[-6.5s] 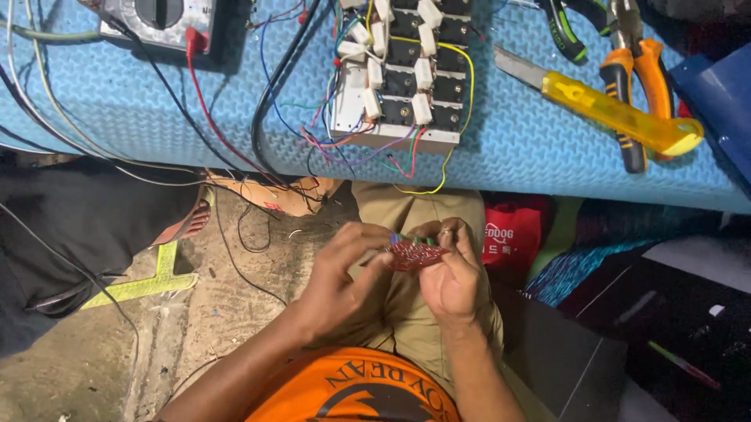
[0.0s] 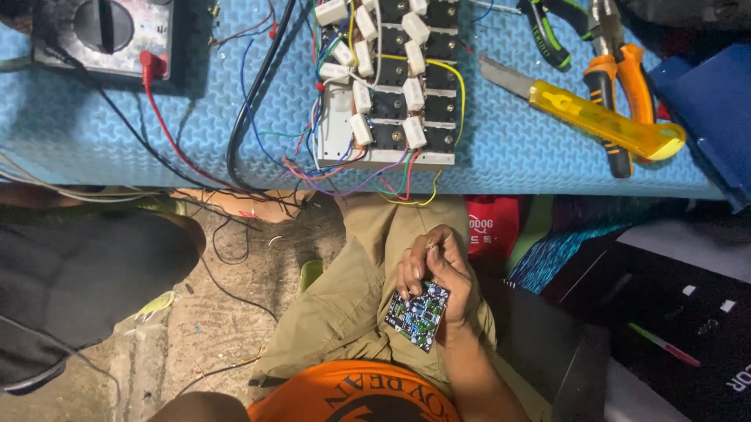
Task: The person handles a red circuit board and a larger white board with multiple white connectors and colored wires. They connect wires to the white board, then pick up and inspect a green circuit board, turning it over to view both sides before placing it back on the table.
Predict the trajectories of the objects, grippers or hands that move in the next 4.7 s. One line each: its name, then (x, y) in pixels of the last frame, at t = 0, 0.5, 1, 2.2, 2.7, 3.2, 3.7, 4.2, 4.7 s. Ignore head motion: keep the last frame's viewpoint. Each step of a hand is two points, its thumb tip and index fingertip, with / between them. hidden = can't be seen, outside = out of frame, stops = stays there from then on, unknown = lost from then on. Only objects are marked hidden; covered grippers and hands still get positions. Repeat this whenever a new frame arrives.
red circuit board: (418, 313) (419, 312) (417, 314) (480, 335) (610, 359) (744, 387) hidden outside outside
black plastic bag: (692, 14) (692, 14) (692, 14) (692, 14) (692, 14) outside outside outside outside
right hand: (435, 248)/(434, 247) (436, 248)/(436, 247) (435, 250)/(434, 247) (513, 318)/(485, 283) (563, 349)/(571, 313) outside unknown

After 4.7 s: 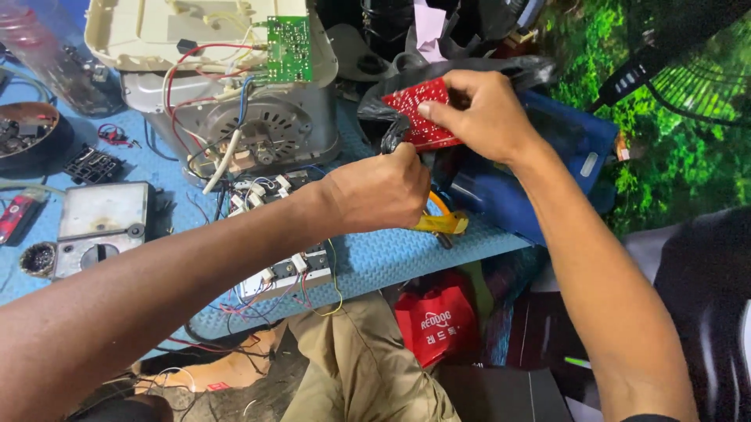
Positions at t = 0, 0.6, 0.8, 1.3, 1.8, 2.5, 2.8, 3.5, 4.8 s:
red circuit board: (422, 115) (442, 119) (444, 101) hidden hidden hidden hidden hidden hidden
black plastic bag: (393, 111) (447, 96) (455, 128) (465, 139) (478, 135) stops
left hand: (405, 178)/(398, 173) (372, 132)/(377, 109) (385, 118)/(404, 85) (435, 111)/(442, 101) (272, 252)/(262, 246) (292, 421)/(310, 406) outside/(301, 417) (275, 327)/(245, 280) (299, 317)/(265, 245)
right hand: (432, 111)/(430, 99) (450, 118)/(448, 101) (455, 105)/(456, 97) (535, 124)/(532, 111) unknown

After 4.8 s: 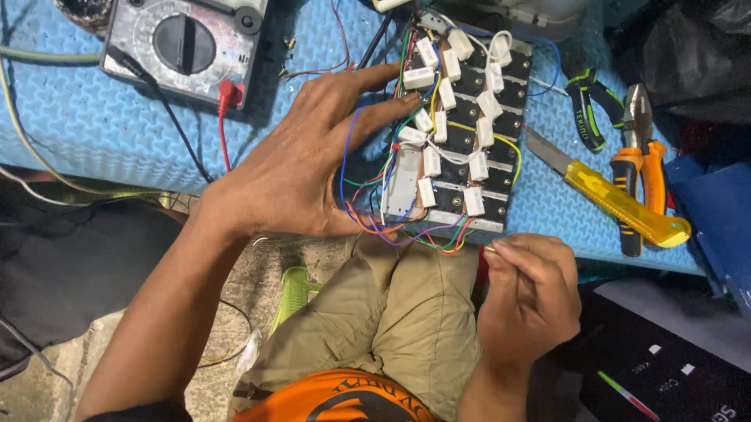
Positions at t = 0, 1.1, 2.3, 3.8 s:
left hand: (391, 227)/(413, 101) (388, 220)/(401, 91) (383, 221)/(397, 92) (380, 228)/(393, 98)
right hand: (489, 246)/(503, 248) (448, 228)/(439, 219) (444, 232)/(433, 220) (441, 230)/(436, 225)

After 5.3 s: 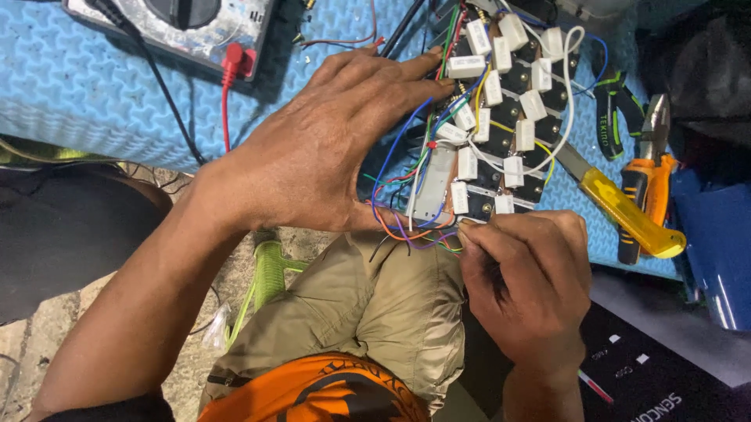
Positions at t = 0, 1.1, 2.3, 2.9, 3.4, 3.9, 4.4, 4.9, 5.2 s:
metal board with white connectors and colored wires: (496, 123) (502, 124) (497, 125) (501, 125) (506, 130) (485, 123) (483, 119) stops
left hand: (402, 221)/(441, 85) (404, 230)/(445, 89) (403, 222)/(443, 89) (402, 226)/(445, 92) (394, 221)/(453, 92) (377, 216)/(442, 89) (374, 214)/(441, 86) (374, 212)/(439, 83) (392, 218)/(442, 81)
right hand: (470, 234)/(471, 231) (472, 234)/(473, 231) (470, 236)/(469, 231) (490, 239)/(500, 243) (526, 281)/(547, 276) (493, 284)/(508, 271) (527, 259)/(541, 253) (555, 189)/(574, 183) (560, 194)/(579, 191)

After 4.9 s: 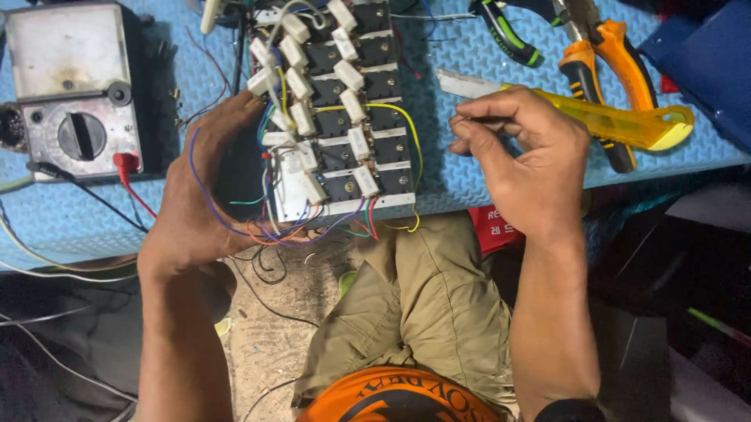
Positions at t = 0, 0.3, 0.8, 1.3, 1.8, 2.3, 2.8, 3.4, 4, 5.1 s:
metal board with white connectors and colored wires: (333, 115) (333, 109) (329, 105) (334, 113) (338, 112) (346, 112) (345, 111) (348, 114) (347, 115) (338, 121)
left hand: (289, 231)/(259, 112) (291, 231)/(266, 108) (296, 228)/(267, 97) (293, 226)/(264, 102) (293, 230)/(263, 112) (294, 231)/(257, 112) (299, 233)/(253, 110) (301, 231)/(254, 109) (298, 233)/(260, 113) (231, 274)/(136, 188)
right hand: (459, 131)/(465, 117) (467, 134)/(474, 122) (463, 131)/(476, 121) (469, 130)/(475, 118) (464, 133)/(469, 118) (466, 125)/(477, 114) (472, 122)/(480, 109) (472, 122)/(481, 109) (468, 125)/(480, 114) (460, 132)/(468, 123)

